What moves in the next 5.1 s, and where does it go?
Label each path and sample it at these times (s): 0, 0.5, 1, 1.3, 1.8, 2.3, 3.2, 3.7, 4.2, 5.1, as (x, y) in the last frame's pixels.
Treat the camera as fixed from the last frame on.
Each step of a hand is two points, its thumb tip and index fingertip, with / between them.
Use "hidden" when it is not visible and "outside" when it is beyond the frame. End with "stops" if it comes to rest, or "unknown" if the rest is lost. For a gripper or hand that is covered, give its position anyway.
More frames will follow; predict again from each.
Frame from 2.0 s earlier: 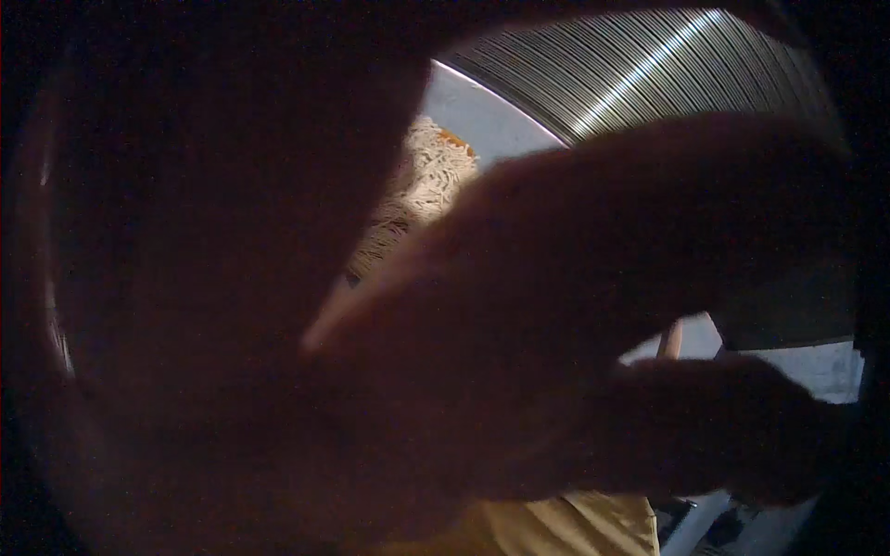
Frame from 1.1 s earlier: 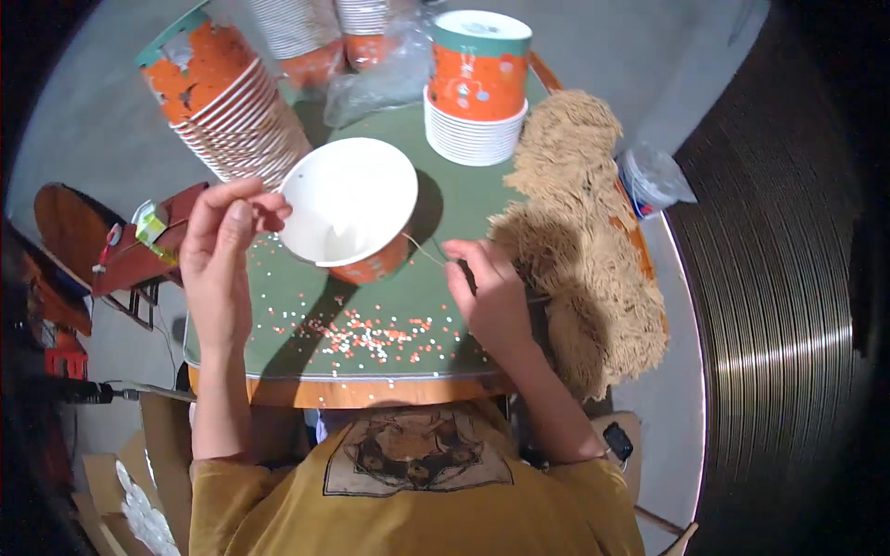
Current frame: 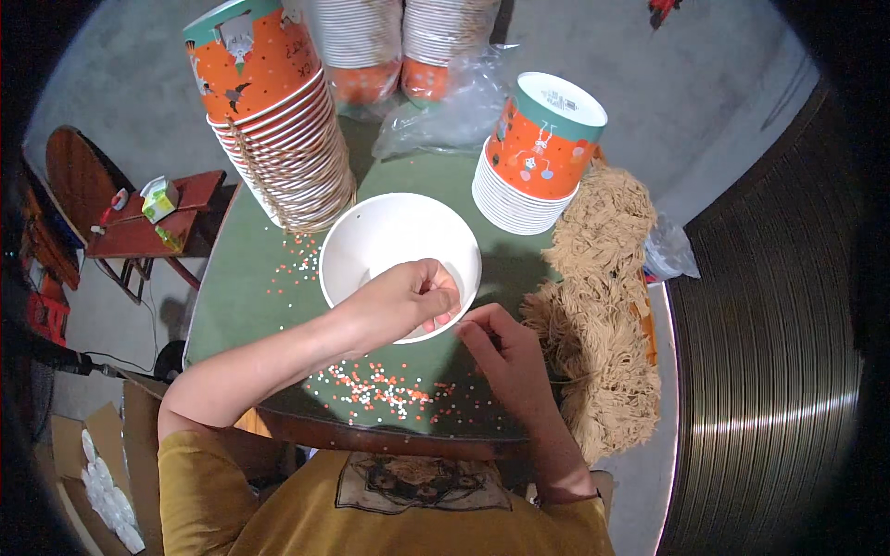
length of tan twine: (458, 320) (466, 313) (460, 297) (475, 285) (479, 295) (493, 291) (490, 299) (496, 301) (495, 308) (491, 313)
left hand: (456, 302)/(454, 305) (455, 316)/(471, 295) (453, 297)/(467, 268) (466, 310)/(473, 291) (480, 294)/(481, 300) (486, 299)/(486, 305) (484, 294)/(490, 289) (486, 304)/(492, 281) (488, 318)/(487, 308) (484, 305)/(481, 300)
right hand: (462, 328)/(465, 328) (466, 321)/(466, 322) (468, 304)/(470, 304) (471, 298)/(470, 299) (486, 272)/(474, 264) (499, 304)/(503, 296) (491, 318)/(488, 309) (497, 306)/(503, 302) (497, 311)/(506, 309) (489, 322)/(503, 312)

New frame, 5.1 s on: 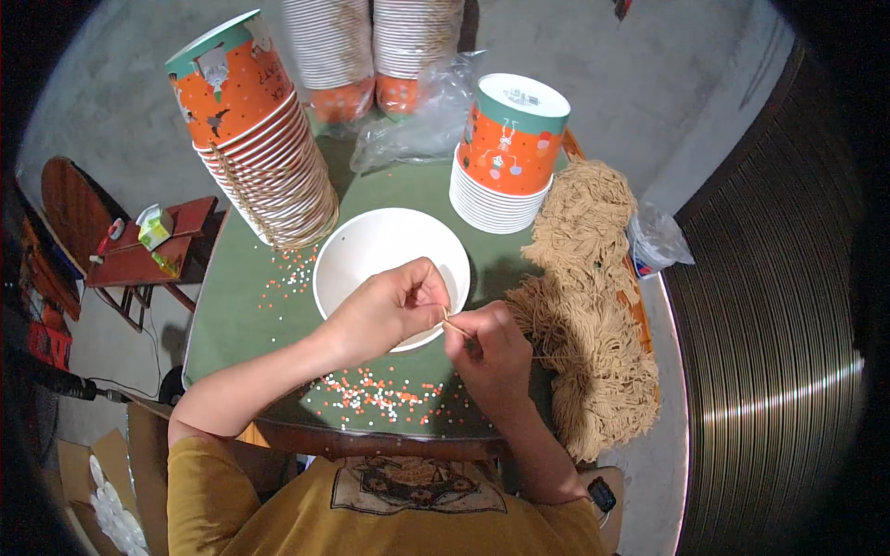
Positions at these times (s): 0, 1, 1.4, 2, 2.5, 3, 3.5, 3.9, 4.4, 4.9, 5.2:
length of tan twine: (448, 321) (456, 306) (462, 306) (458, 306) (461, 304) (464, 300) (474, 293) (493, 287) (490, 286) (484, 288) (481, 291)
left hand: (441, 313)/(436, 308) (436, 304)/(448, 291) (446, 310)/(445, 307) (449, 298)/(449, 301) (461, 286)/(449, 291) (452, 288)/(454, 291) (469, 290)/(470, 291) (480, 293)/(474, 301) (483, 288)/(477, 299) (468, 292)/(476, 284) (469, 297)/(479, 274)
right hand: (449, 332)/(460, 319) (463, 316)/(470, 316) (461, 315)/(471, 313) (465, 310)/(464, 317) (468, 307)/(469, 309) (476, 303)/(474, 303) (490, 296)/(486, 291) (508, 262)/(500, 259) (484, 307)/(496, 298) (510, 296)/(503, 287) (487, 298)/(494, 288)

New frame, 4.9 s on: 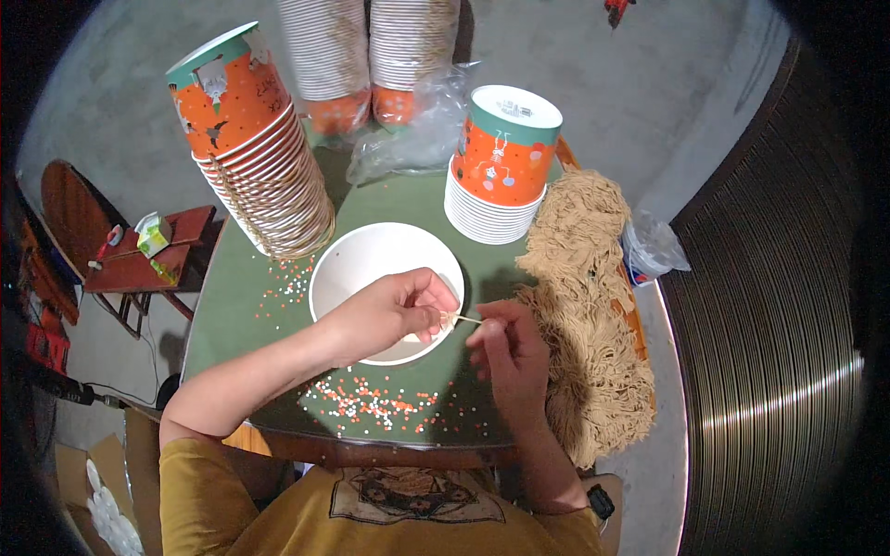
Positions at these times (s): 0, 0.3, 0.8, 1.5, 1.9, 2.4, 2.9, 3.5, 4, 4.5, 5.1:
orange paper bucket with white interior: (385, 284) (385, 284) (385, 284) (385, 284) (385, 284) (385, 284) (385, 284) (385, 284) (385, 284) (417, 273) (414, 265)
length of tan twine: (459, 317) (457, 319) (456, 321) (458, 322) (464, 319) (472, 316) (475, 319) (474, 315) (470, 319) (459, 328) (430, 353)
left hand: (442, 321)/(451, 313) (443, 326)/(454, 302) (442, 327)/(451, 312) (444, 319)/(448, 315) (455, 324)/(464, 295) (459, 315)/(468, 288) (462, 315)/(471, 282) (461, 313)/(471, 281) (459, 312)/(464, 291) (449, 304)/(449, 297) (408, 304)/(405, 290)
right hand: (486, 325)/(480, 315) (462, 327)/(470, 316) (461, 325)/(467, 322) (459, 328)/(467, 321) (472, 317)/(465, 322) (470, 327)/(485, 309) (487, 318)/(489, 309) (486, 314)/(486, 312) (483, 320)/(482, 321) (463, 343)/(466, 349) (434, 383)/(430, 380)

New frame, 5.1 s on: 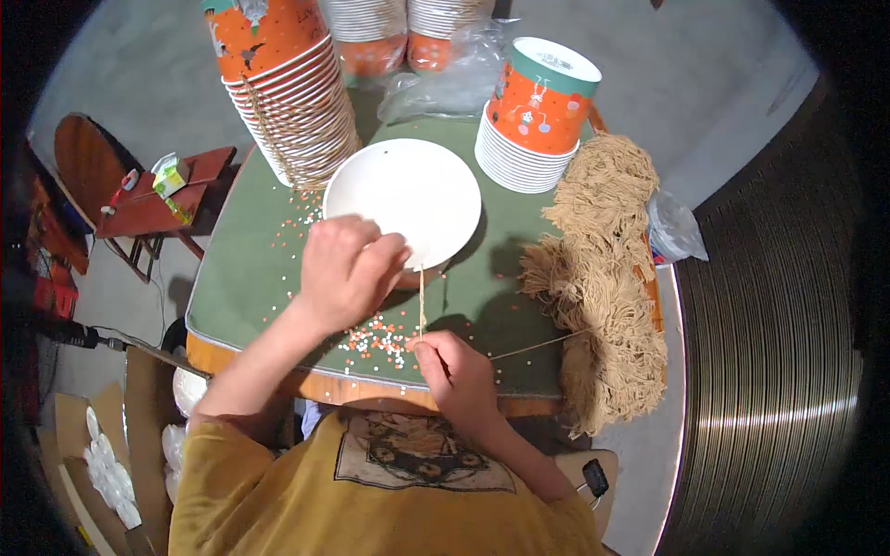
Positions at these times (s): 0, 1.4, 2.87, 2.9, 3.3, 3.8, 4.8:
orange paper bucket with white interior: (403, 210) (402, 193) (393, 201) (393, 202) (400, 200) (403, 193) (424, 185)
length of tan twine: (421, 313) (400, 317) (472, 202) (472, 202) (470, 213) stops
left hand: (399, 257)/(395, 240) (402, 251)/(423, 258) (486, 304)/(477, 291) (479, 299)/(472, 296) (453, 289)/(443, 289) (440, 244)/(447, 214) (437, 243)/(455, 212)
right hand: (422, 346)/(418, 343) (403, 354)/(399, 342) (543, 205)/(532, 216) (544, 209)/(531, 219) (467, 302)/(464, 269) (480, 257)/(489, 255) (469, 238)/(478, 237)

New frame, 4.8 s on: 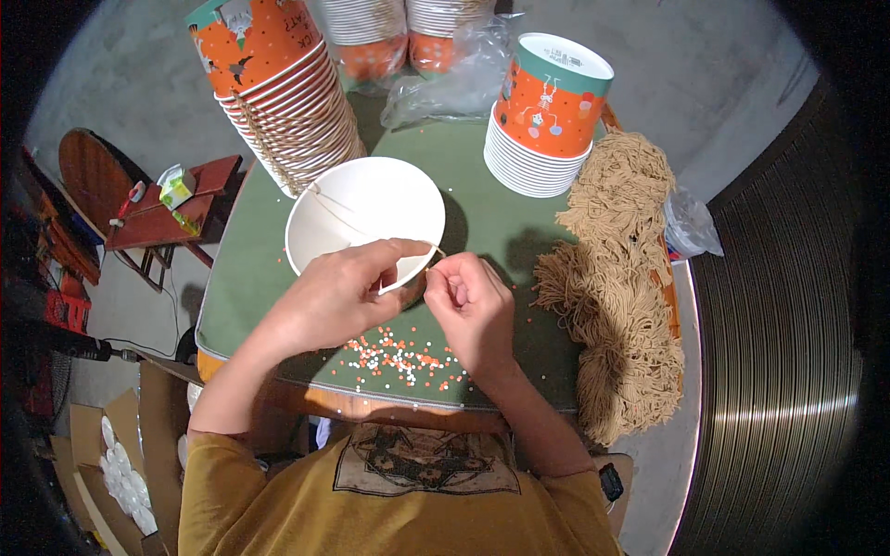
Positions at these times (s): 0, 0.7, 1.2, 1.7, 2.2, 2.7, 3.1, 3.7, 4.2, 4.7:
orange paper bucket with white interior: (366, 231) (372, 227) (430, 221) stops
length of tan twine: (439, 252) (446, 243) (450, 241) (432, 227) (454, 232) (474, 239) (470, 233) (488, 236) (500, 232) (497, 248)
left hand: (394, 289)/(416, 250) (424, 266)/(418, 265) (406, 251)/(402, 243) (430, 243)/(423, 228) (442, 238)/(440, 238) (453, 238)/(455, 242) (463, 243)/(462, 246) (480, 247)/(473, 249) (495, 245)/(488, 251) (491, 243)/(491, 238)
right hand: (435, 278)/(445, 279) (439, 274)/(448, 271) (455, 271)/(461, 263) (437, 241)/(437, 234) (464, 235)/(457, 225) (502, 252)/(503, 241) (484, 230)/(481, 218) (495, 218)/(490, 209) (502, 265)/(510, 252) (492, 271)/(489, 258)

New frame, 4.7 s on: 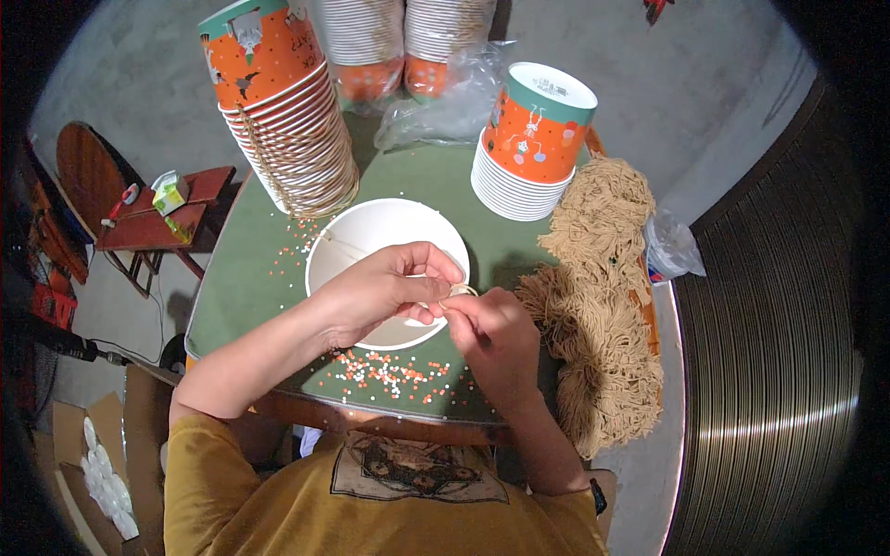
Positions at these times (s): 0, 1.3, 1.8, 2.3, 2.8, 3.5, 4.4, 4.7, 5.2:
left hand: (452, 287)/(454, 282) (452, 307)/(460, 279) (443, 305)/(440, 297) (453, 304)/(451, 290) (456, 301)/(460, 268) (453, 297)/(459, 259) (456, 301)/(461, 265) (462, 305)/(467, 269) (457, 306)/(465, 275)
right hand: (454, 313)/(451, 301) (466, 310)/(475, 298) (458, 317)/(466, 307) (467, 308)/(474, 303) (474, 302)/(474, 301) (473, 324)/(477, 319) (488, 305)/(488, 299) (477, 311)/(482, 295) (473, 309)/(485, 298)

